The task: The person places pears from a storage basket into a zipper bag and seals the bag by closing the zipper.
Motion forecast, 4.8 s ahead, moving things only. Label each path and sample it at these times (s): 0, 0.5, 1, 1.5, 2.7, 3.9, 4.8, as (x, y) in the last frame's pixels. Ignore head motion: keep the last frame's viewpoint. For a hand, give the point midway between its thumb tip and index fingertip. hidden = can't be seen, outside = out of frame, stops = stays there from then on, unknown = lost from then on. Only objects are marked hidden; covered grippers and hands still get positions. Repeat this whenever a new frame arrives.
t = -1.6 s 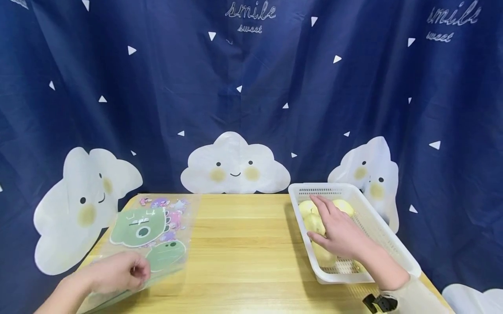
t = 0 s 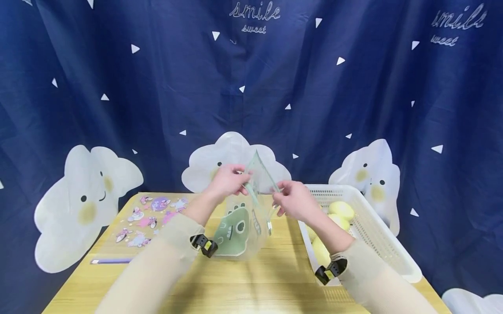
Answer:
yellow pear: (315, 227) (315, 227) (315, 227) (315, 227) (315, 227) (315, 229) (309, 166)
left hand: (249, 176) (228, 178) (224, 181) (235, 176) (238, 181) (240, 174) (242, 170)
right hand: (272, 196) (289, 196) (295, 192) (286, 191) (307, 209) (313, 229) (313, 161)

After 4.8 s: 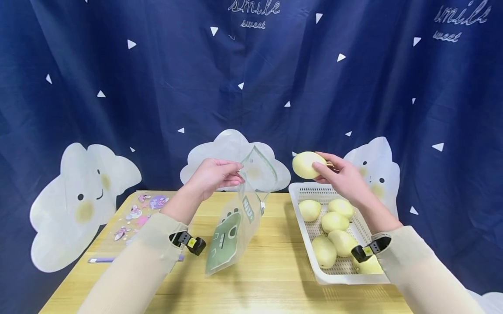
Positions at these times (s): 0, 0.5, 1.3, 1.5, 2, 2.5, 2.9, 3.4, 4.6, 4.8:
clear zipper bag with green dinosaur print: (241, 215) (242, 214) (241, 209) (244, 206) (242, 202) stops
yellow pear: (309, 165) (272, 162) (268, 179) (256, 207) (228, 224) stops
yellow pear: (324, 252) (324, 252) (324, 252) (324, 252) (324, 252) (324, 252) (324, 252) (322, 253) (323, 238) (322, 226)
left hand: (241, 168) (243, 166) (246, 162) (246, 156) (238, 152) (235, 153) (234, 154) stops
right hand: (313, 159) (275, 157) (264, 175) (268, 169) (300, 162) (317, 186) (317, 214) (315, 248) (317, 238) (317, 225)

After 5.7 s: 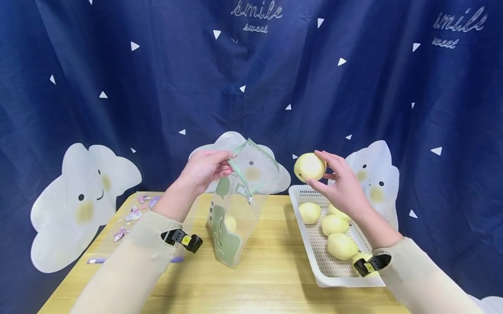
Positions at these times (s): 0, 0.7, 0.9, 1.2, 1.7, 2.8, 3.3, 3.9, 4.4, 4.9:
yellow pear: (310, 167) (268, 159) (264, 164) (264, 167) (245, 234) (241, 240) stops
right hand: (310, 167) (266, 160) (260, 164) (259, 167) (272, 160) (326, 204) (344, 243) (339, 246) (338, 247) (339, 239)

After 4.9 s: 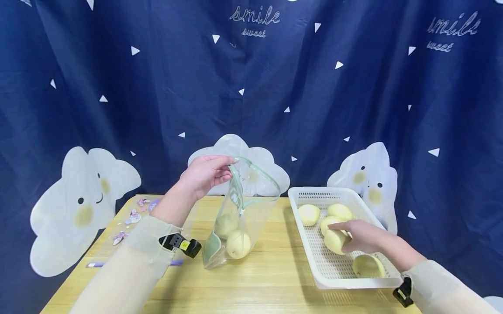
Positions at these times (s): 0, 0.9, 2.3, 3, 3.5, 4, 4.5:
yellow pear: (337, 241) (331, 187) (269, 164) (260, 190) (244, 235) stops
right hand: (337, 240) (332, 187) (271, 166) (262, 182) (293, 174) (327, 196) (341, 233)

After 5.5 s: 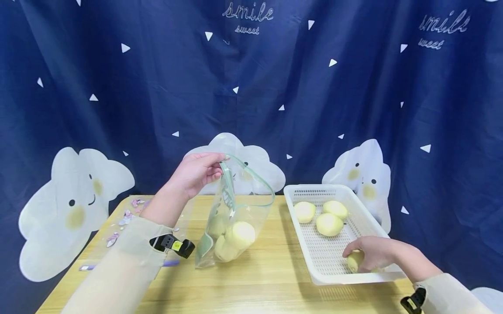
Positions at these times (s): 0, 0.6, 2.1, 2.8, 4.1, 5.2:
yellow pear: (359, 260) (334, 219) (264, 168) (234, 188) (247, 208) (248, 205)
right hand: (352, 265) (325, 222) (257, 169) (230, 188) (219, 222) (277, 176)

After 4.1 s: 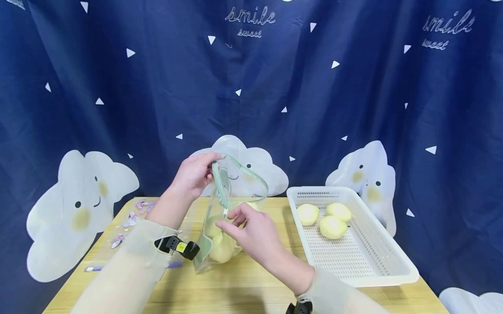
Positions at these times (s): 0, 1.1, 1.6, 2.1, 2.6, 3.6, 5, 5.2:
clear zipper bag with green dinosaur print: (232, 212) (240, 215) (242, 220) (238, 222) (240, 223) (253, 225) (248, 225) (249, 226)
left hand: (219, 158) (222, 160) (217, 173) (210, 176) (213, 175) (202, 185) (200, 187) (203, 191)
right hand: (222, 224) (279, 178) (280, 181) (273, 184) (278, 183) (308, 180) (298, 191) (296, 194)

